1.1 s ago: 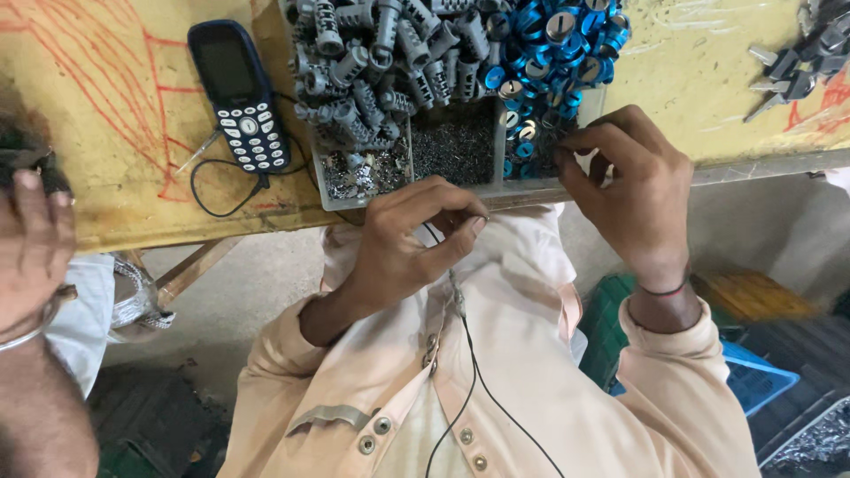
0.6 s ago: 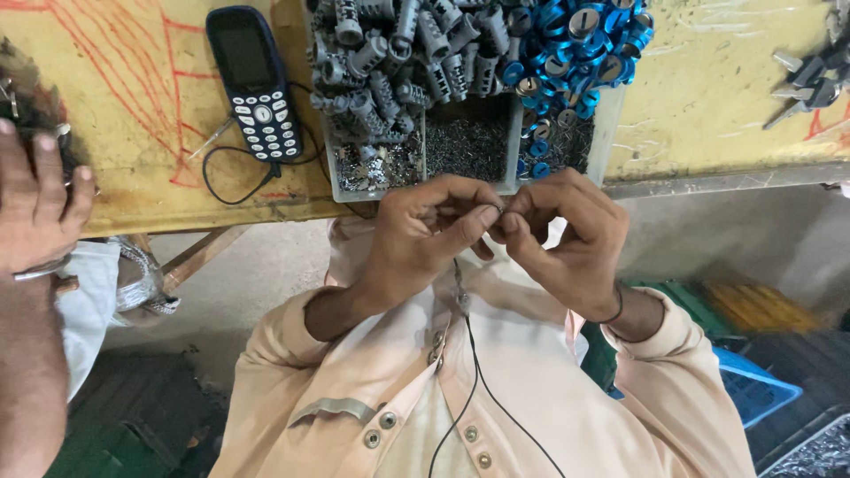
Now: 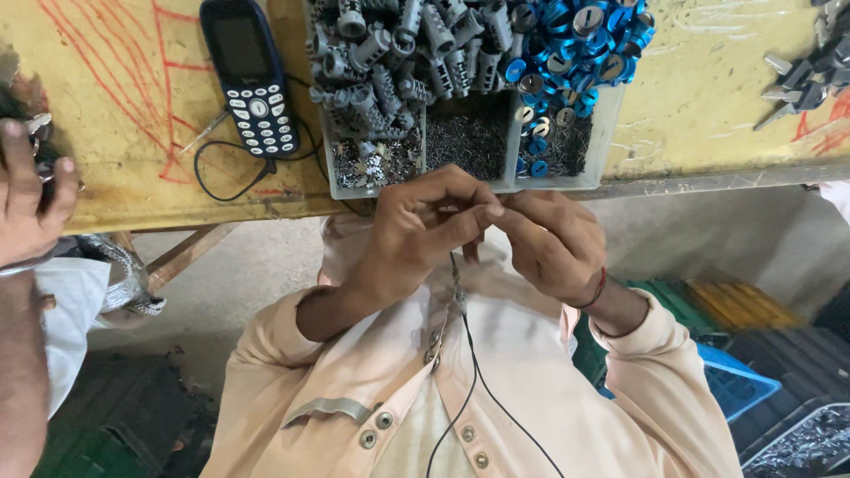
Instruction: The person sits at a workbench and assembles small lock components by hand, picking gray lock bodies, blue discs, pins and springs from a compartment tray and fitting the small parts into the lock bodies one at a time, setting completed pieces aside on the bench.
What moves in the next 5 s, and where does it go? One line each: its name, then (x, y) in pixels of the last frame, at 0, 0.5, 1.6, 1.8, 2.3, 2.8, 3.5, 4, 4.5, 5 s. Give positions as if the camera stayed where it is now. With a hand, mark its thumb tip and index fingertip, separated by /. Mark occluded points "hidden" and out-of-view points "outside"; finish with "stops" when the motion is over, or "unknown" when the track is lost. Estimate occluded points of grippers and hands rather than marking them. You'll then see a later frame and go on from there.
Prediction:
gray lock cylinder body: (475, 216) (466, 216) (466, 205) (465, 215) (486, 230) (505, 222) (506, 221) (500, 269) (504, 227) hidden
blue lock cap: hidden hidden hidden hidden hidden (578, 151) (516, 216) (512, 270) (518, 228) (507, 230)
key with black head: hidden hidden hidden hidden hidden hidden hidden hidden (642, 204) (525, 224)
left hand: (487, 216)/(493, 211) (471, 223)/(478, 212) (473, 216)/(463, 217) (471, 223)/(456, 223) (484, 238)/(485, 217) (496, 242)/(496, 234) (493, 241)/(493, 233) (502, 276)/(516, 251) (509, 241)/(519, 208) (494, 237)/(501, 207)
right hand: (511, 212)/(497, 209) (499, 217)/(495, 210) (521, 204)/(484, 188) (530, 225)/(490, 204) (538, 188)/(533, 171) (587, 156)/(581, 136) (530, 217)/(540, 206) (634, 183)/(615, 159) (643, 181)/(642, 168) (535, 236)/(522, 188)

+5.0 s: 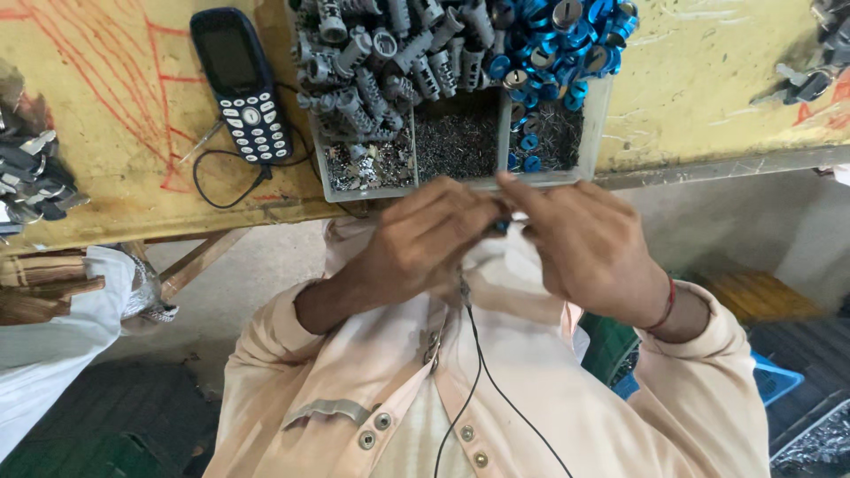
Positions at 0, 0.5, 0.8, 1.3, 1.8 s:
left hand: (488, 233)/(493, 203) (403, 200)/(394, 178) (374, 184)/(378, 166) (392, 184)/(385, 168) (427, 200)/(421, 176)
right hand: (530, 231)/(513, 184) (529, 191)/(552, 119) (486, 162)/(485, 149) (478, 160)/(481, 147) (492, 163)/(490, 162)

